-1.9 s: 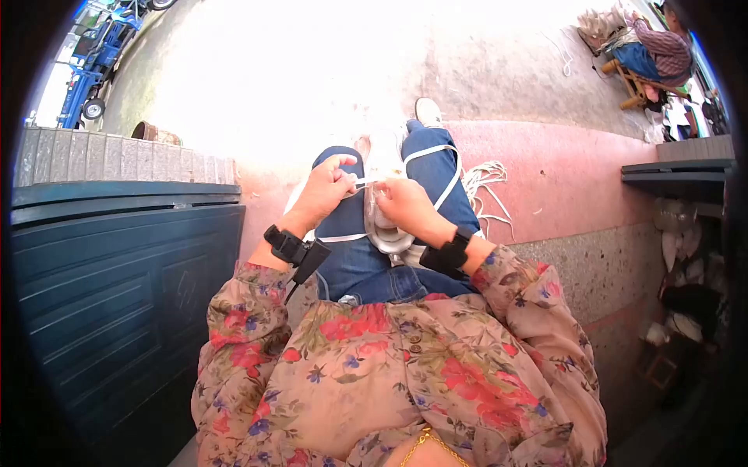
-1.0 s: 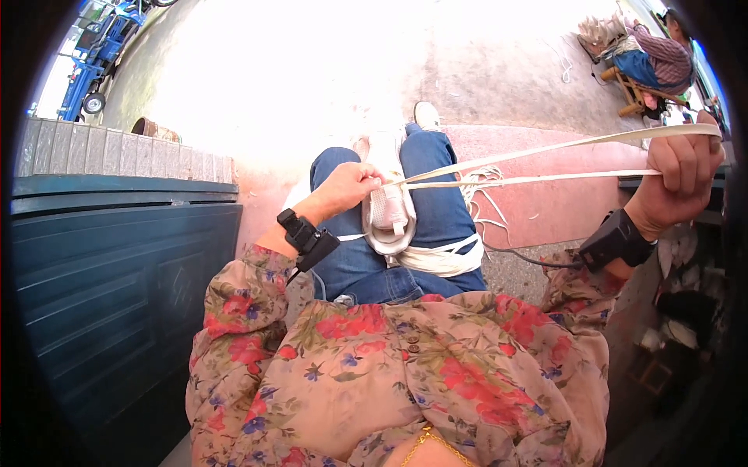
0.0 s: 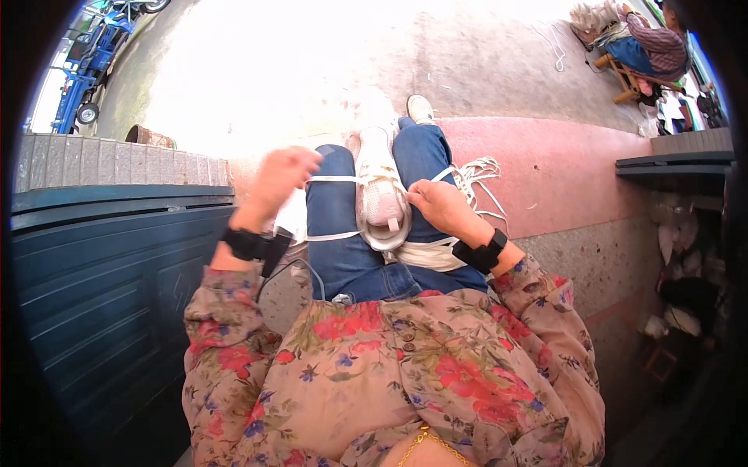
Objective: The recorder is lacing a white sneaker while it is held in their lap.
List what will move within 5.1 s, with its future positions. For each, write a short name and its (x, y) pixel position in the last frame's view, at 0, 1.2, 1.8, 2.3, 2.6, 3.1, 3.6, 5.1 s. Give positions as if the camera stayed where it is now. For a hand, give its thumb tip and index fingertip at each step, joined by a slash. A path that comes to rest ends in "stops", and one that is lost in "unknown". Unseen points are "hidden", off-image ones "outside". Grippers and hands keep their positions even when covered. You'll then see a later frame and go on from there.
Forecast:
left hand: (312, 157)/(316, 169) (383, 188)/(383, 196) (391, 160)/(383, 164) (209, 81)/(217, 82) (217, 87)/(226, 85) (361, 186)/(361, 161) (369, 196)/(369, 160) (353, 205)/(358, 204)
right hand: (411, 195)/(415, 199) (395, 186)/(390, 169) (415, 141)/(411, 157) (399, 185)/(398, 183) (392, 185)/(394, 182) (383, 184)/(380, 170) (384, 186)/(381, 167) (412, 194)/(410, 192)

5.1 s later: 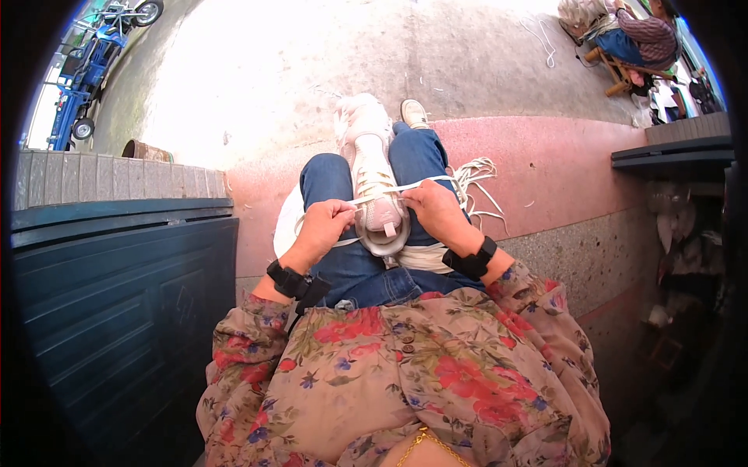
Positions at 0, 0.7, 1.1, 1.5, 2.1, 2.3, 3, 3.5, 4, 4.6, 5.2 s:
white shoelace: (380, 194) (378, 185) (387, 187) (381, 185) (376, 182) (387, 186) (446, 178) (384, 187) (382, 187) (396, 188) (395, 165)
left hand: (353, 213)/(357, 211) (356, 206)/(354, 208) (372, 216)/(369, 214) (367, 213)/(362, 212) (356, 205)/(354, 201) (374, 160)/(373, 152) (395, 173)/(394, 150) (351, 200)/(352, 173) (346, 196)/(347, 206) (340, 189)/(346, 186) (350, 178)/(357, 194)
right hand: (410, 199)/(408, 197) (403, 195)/(405, 193) (406, 202)/(415, 201) (405, 205)/(412, 203) (402, 199)/(398, 194) (404, 208)/(402, 202) (577, 124)/(557, 95) (375, 214)/(366, 209) (364, 207)/(364, 213) (458, 179)/(445, 188) (493, 70)/(477, 67)

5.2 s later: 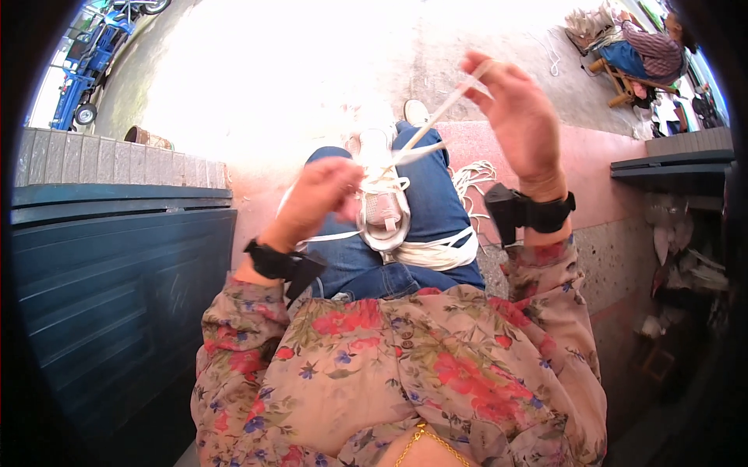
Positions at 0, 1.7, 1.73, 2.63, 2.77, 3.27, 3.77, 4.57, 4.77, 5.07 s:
white shoelace: (400, 159) (375, 190) (375, 189) (386, 184) (390, 182) (387, 191) (387, 191) (387, 191) hidden hidden
stack of white and pink sneaker uppers: hidden hidden hidden hidden hidden hidden hidden (313, 181) (345, 189) (380, 176)
loose white shoe fabric piece: (288, 213) (288, 213) (288, 213) (288, 213) (288, 213) (288, 213) (268, 204) (277, 209) (265, 204) (273, 205)
left hand: (355, 169)/(360, 185) (364, 210)/(363, 210) (363, 210)/(361, 210) (373, 199)/(371, 200) (380, 152)/(376, 156) (281, 203)/(281, 205) (245, 203)/(245, 210) (287, 213)/(306, 217) (272, 221)/(274, 219) (374, 248)/(372, 221)
right hand: (502, 70)/(486, 66) (407, 209)/(407, 208) (408, 209)/(408, 207) (405, 200)/(404, 196) (400, 155)/(403, 153) (436, 156)/(437, 146) (427, 131)/(424, 130) (300, 198)/(295, 193) (372, 201)/(357, 190) (415, 169)/(397, 163)

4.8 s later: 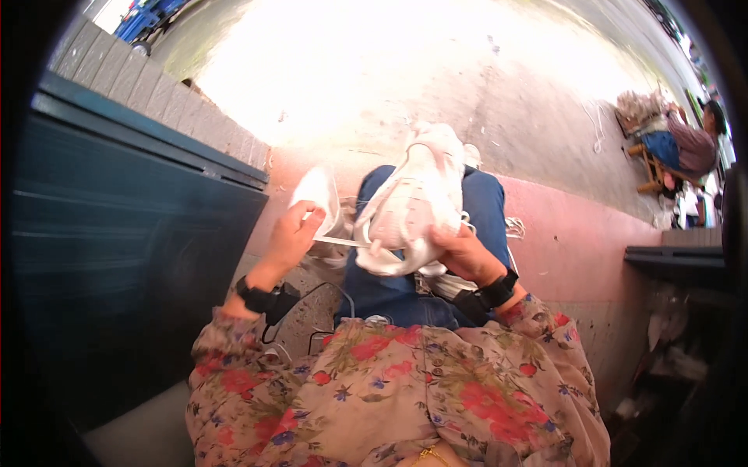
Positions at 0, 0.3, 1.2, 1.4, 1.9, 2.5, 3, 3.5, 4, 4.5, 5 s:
stack of white and pink sneaker uppers: (409, 210) (442, 207) (415, 182) (409, 179) (290, 106) (310, 126) (426, 193) (431, 198) (425, 198) (420, 200) (428, 197)
left hand: (327, 219)/(326, 218) (422, 271)/(428, 247) (404, 237)/(410, 209) (392, 232)/(395, 196) (255, 184)/(244, 162) (297, 198)/(283, 170) (421, 254)/(430, 228) (425, 259)/(434, 237) (414, 258)/(426, 226) (405, 257)/(417, 229) (413, 254)/(426, 242)
right hand: (433, 228)/(418, 214) (474, 209)/(456, 199) (447, 198)/(442, 197) (448, 188)/(441, 192) (351, 57)/(357, 63) (351, 78)/(347, 87) (458, 227)/(460, 221) (453, 219)/(461, 206) (448, 224)/(428, 229) (449, 220)/(434, 222) (442, 221)/(455, 204)

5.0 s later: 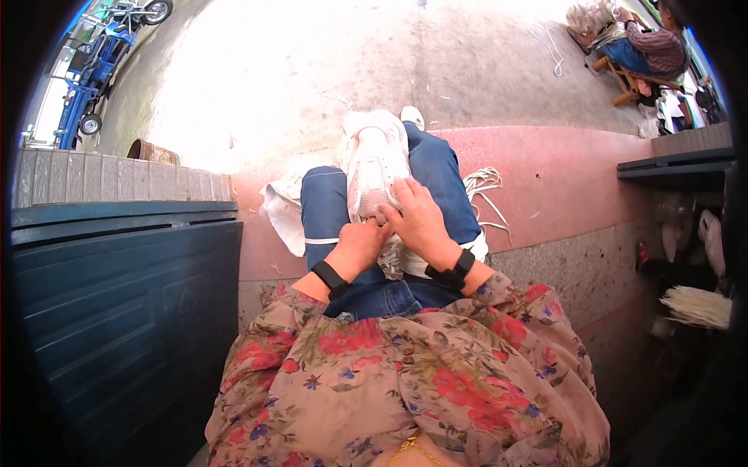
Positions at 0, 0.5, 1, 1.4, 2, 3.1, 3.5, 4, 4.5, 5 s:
white shoelace: hidden hidden hidden hidden hidden hidden (439, 248) (417, 189) (387, 182) (388, 162)
loose white shoe fabric piece: (283, 215) (283, 215) (280, 198) (257, 164) (284, 201) stops
left hand: (378, 243)/(387, 228) (329, 171)/(326, 155) (311, 196)/(313, 203) (316, 139)/(303, 149) (288, 170)/(288, 171) (397, 231)/(399, 224) (426, 253)/(425, 249) (361, 199)/(367, 207) (393, 190)/(395, 199) (379, 165)/(371, 163)
right hand: (395, 204)/(404, 183) (403, 205)/(404, 186) (360, 181)/(352, 170) (390, 122)/(391, 124) (438, 167)/(436, 163) (449, 256)/(451, 255) (448, 257)/(445, 248) (464, 187)/(464, 195) (382, 184)/(376, 190) (400, 156)/(398, 163)

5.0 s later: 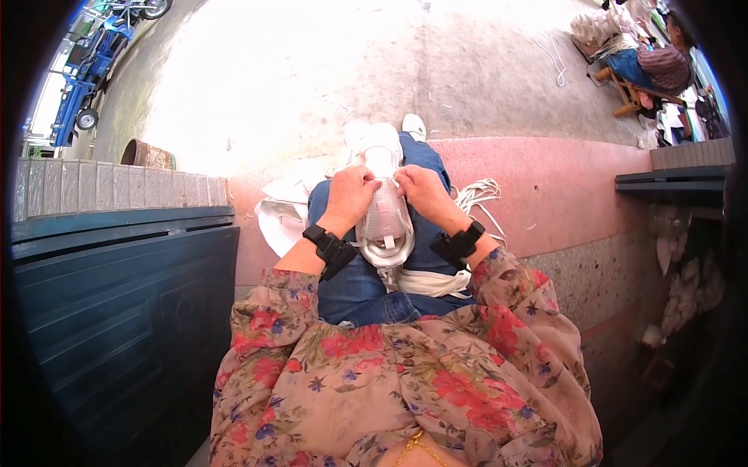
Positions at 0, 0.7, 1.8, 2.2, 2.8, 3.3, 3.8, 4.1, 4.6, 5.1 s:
white shoelace: (387, 180) (383, 177) (368, 176) (357, 189) (376, 183) (394, 178) (391, 177) (381, 179) stops
left hand: (377, 183)/(369, 179) (376, 181)/(370, 180) (364, 184)/(360, 179) (108, 226)/(115, 232) (153, 193)/(152, 180) (385, 184)/(389, 188) (384, 180)/(387, 182) (368, 184)/(371, 186) (357, 184)/(355, 188) (362, 187)/(361, 185)
right hand: (399, 175)/(396, 181) (390, 175)/(392, 178) (375, 178)/(375, 174) (451, 191)/(444, 191) (654, 165)/(648, 148) (408, 191)/(404, 194) (400, 177)/(404, 181) (396, 180)/(402, 176) (400, 189)/(404, 186) (401, 188)/(396, 179)

